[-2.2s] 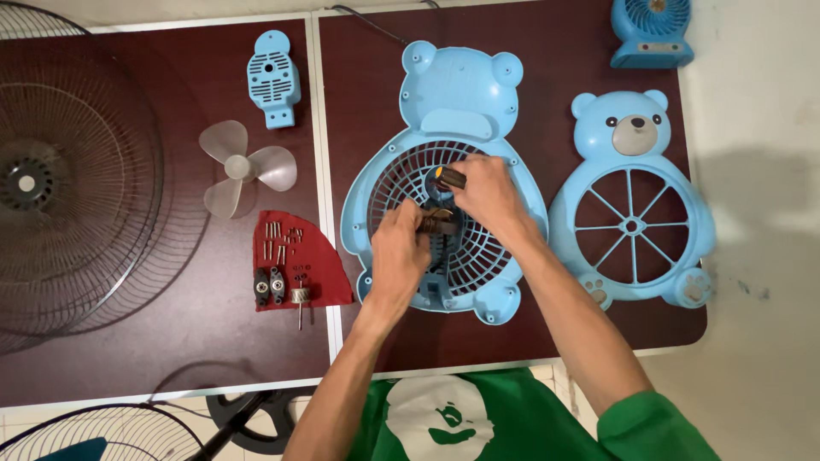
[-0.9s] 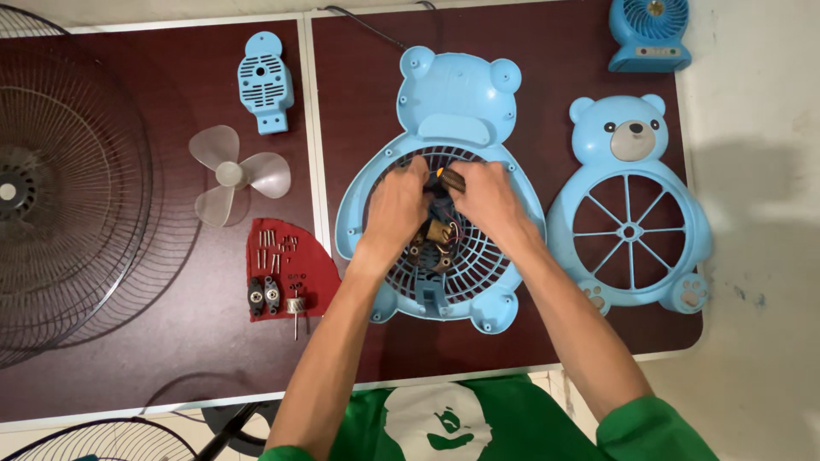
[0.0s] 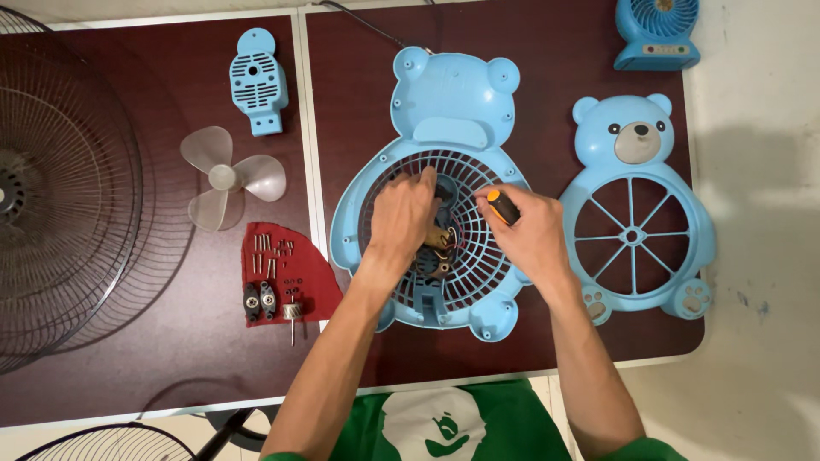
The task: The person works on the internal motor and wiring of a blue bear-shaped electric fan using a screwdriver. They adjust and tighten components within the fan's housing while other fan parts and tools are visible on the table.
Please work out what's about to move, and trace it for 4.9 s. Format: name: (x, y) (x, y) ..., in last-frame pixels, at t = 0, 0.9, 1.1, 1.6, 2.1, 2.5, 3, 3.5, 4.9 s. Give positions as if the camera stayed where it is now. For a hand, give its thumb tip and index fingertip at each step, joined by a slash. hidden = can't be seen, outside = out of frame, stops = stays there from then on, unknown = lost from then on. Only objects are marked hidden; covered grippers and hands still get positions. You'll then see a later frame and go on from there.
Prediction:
black and orange screwdriver: (504, 206) (508, 205) (508, 206) (509, 205) (511, 201) (519, 198) (547, 182) (538, 200) (509, 237)
left hand: (435, 201)/(427, 187) (441, 200)/(427, 190) (441, 204)/(425, 193) (440, 203)/(426, 182) (439, 199)/(427, 181) (437, 200)/(422, 181) (430, 185)/(427, 201) (441, 219)/(446, 206) (436, 222)/(443, 209)
right hand: (477, 199)/(481, 188) (481, 199)/(483, 185) (481, 198)/(483, 186) (483, 197)/(483, 182) (484, 195)/(486, 178) (490, 189)/(490, 177) (573, 164)/(537, 164) (586, 195)/(544, 182) (525, 259)/(511, 220)

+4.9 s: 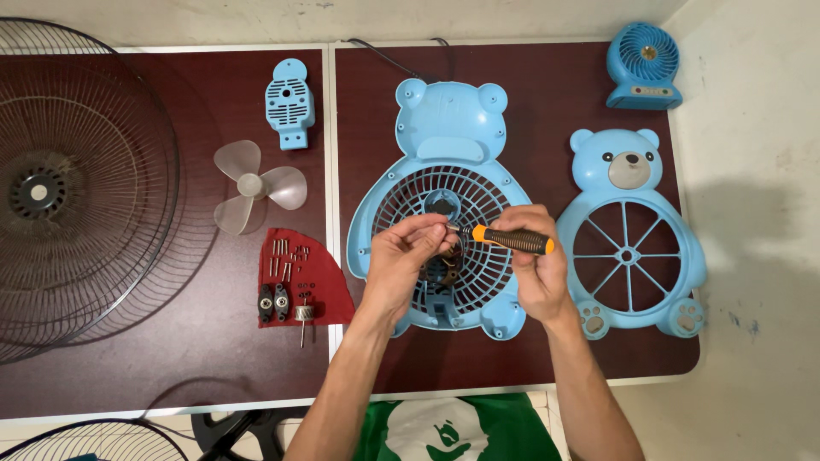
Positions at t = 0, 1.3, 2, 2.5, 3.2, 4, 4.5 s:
black and orange screwdriver: (506, 238) (492, 192) (497, 192) (498, 191) (494, 191) (475, 188) (474, 188)
left hand: (440, 230)/(447, 219) (441, 212)/(452, 204) (453, 213)/(455, 203) (452, 212)/(453, 200) stops
right hand: (520, 256)/(507, 224) (490, 192)/(494, 176) (495, 194)/(499, 180) (495, 194)/(498, 178) (492, 195)/(496, 178) (475, 196)/(477, 175) (472, 195)/(475, 173)

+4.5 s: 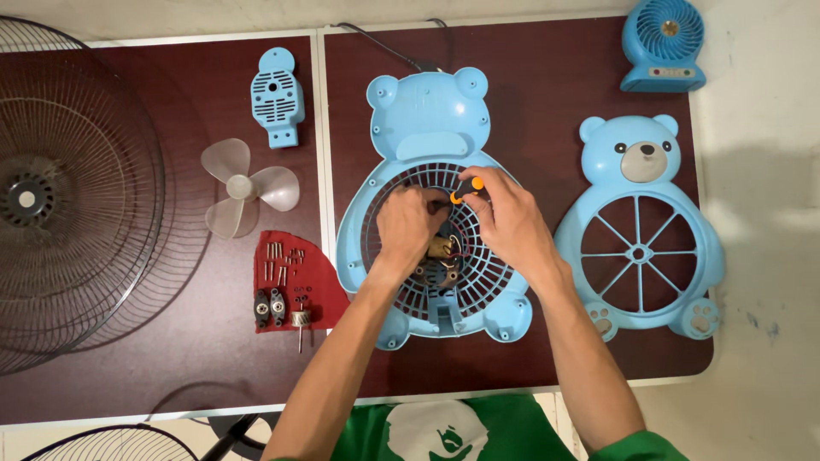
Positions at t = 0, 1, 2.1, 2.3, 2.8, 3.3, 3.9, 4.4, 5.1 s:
black and orange screwdriver: (465, 190) (448, 200) (451, 202) (444, 204) (460, 201) (451, 204) stops
left hand: (445, 209)/(445, 194) (430, 219)/(432, 200) stops
right hand: (464, 196)/(467, 173) (447, 208)/(443, 184) (440, 202)/(446, 189) (445, 206)/(439, 186) (444, 192)/(459, 179) (445, 212)/(442, 184) (447, 199)/(458, 182) (439, 200)/(446, 186) (442, 200)/(442, 177)

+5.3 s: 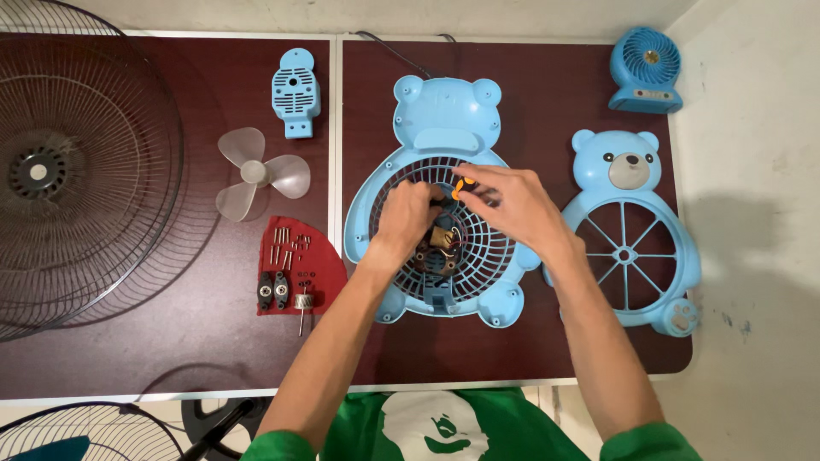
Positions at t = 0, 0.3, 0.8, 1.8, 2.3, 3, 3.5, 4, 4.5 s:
right hand: (462, 199)/(456, 169) (464, 190)/(476, 171) (453, 195)/(465, 180) (463, 195)/(475, 176) (459, 204)/(462, 186) (455, 203)/(470, 189) (461, 208)/(470, 195) (469, 209)/(467, 195) (472, 212)/(472, 180)

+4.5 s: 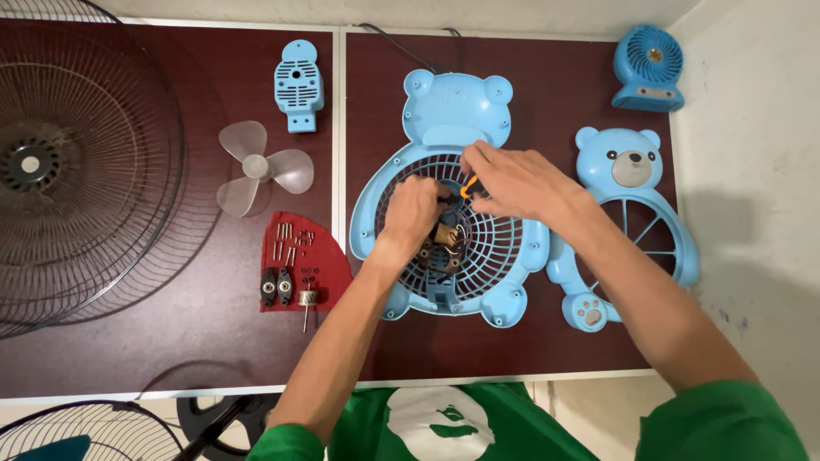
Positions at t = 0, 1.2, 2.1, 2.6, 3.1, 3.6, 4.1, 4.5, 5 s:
black and orange screwdriver: (470, 188) (466, 193) (462, 192) (463, 184) (458, 185) (485, 190) (482, 210) (444, 230) (421, 235)
left hand: (442, 206)/(447, 191) (440, 206)/(445, 192) (439, 203)/(444, 191) (439, 203)/(444, 190) (438, 202)/(442, 190) (432, 203)/(441, 192) (437, 218)/(436, 209) (373, 244)/(370, 226) (283, 252)/(278, 240)
right hand: (474, 203)/(474, 171) (467, 201)/(479, 188) (457, 200)/(473, 181) (455, 192)/(476, 170) (446, 184)/(474, 168) (482, 174)/(502, 183) (483, 204)/(484, 198) (435, 237)/(431, 224) (411, 245)/(407, 228)

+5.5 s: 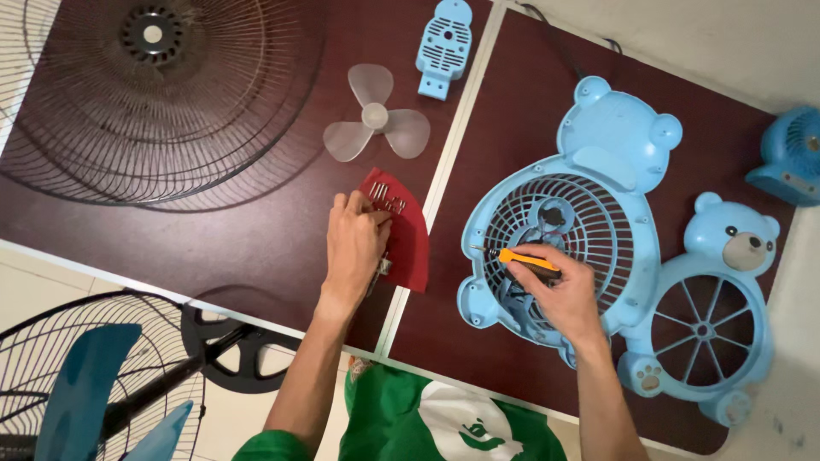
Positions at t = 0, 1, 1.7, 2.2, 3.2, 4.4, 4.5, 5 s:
black and orange screwdriver: (525, 261) (571, 300) (583, 308) (587, 314) (609, 273) (594, 219) (590, 218) (581, 218)
left hand: (386, 224)/(389, 213) (510, 280)/(519, 271) (521, 285)/(528, 276) (524, 285)/(532, 274) (554, 249)/(573, 238) (529, 215)/(565, 192) (525, 216)/(562, 190) (519, 211)/(553, 186)
right hand: (510, 268)/(513, 250) (560, 307)/(566, 285) (568, 314)/(578, 294) (572, 318)/(586, 299) (590, 280)/(602, 256) (580, 225)/(602, 206) (577, 225)/(597, 205) (569, 225)/(582, 208)

